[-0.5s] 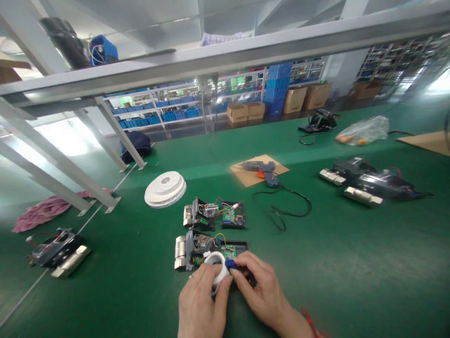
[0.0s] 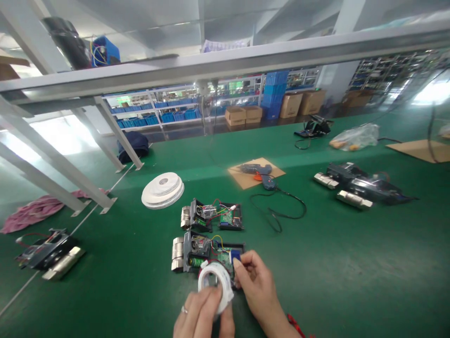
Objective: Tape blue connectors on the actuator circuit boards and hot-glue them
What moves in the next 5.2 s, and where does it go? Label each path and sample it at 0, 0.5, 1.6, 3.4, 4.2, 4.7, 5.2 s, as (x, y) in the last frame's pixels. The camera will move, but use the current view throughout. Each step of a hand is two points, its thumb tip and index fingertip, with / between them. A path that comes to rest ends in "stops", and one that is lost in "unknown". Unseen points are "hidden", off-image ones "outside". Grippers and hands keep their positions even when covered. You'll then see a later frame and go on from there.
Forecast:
white tape roll: (214, 285) (193, 313) (179, 302) hidden hidden hidden hidden
actuator with circuit board: (204, 253) (204, 253) (205, 253) (212, 227) stops
actuator with circuit board: (52, 253) (52, 253) (52, 253) (49, 242) (120, 327) (237, 283) (229, 277)
blue connector: (236, 255) (228, 267) (230, 279) hidden hidden hidden hidden
left hand: (214, 299)/(218, 290) (198, 299)/(201, 287) (220, 284)/(224, 278) (63, 233)/(23, 246) unknown
right hand: (233, 260)/(236, 269) (235, 269)/(228, 267) (238, 283)/(229, 282) unknown

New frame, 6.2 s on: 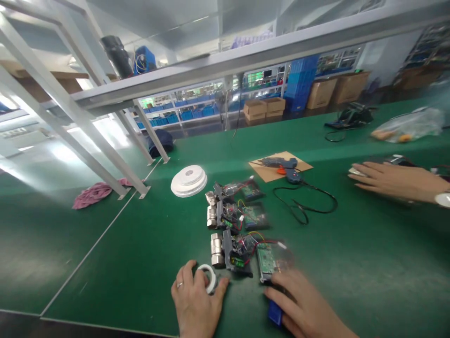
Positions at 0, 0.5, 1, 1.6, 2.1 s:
white tape roll: (205, 279) (203, 280) (199, 283) (264, 251) (260, 247)
blue connector: (275, 313) (285, 286) (288, 272) (288, 262) (284, 257)
left hand: (221, 275)/(206, 282) (216, 291)/(204, 278) (202, 294)/(203, 292) (264, 262)/(270, 256) (262, 258)/(266, 250)
right hand: (283, 302)/(268, 292) (280, 290)/(273, 275) (285, 275)/(278, 267) (289, 266)/(281, 258) (285, 263)/(279, 256)

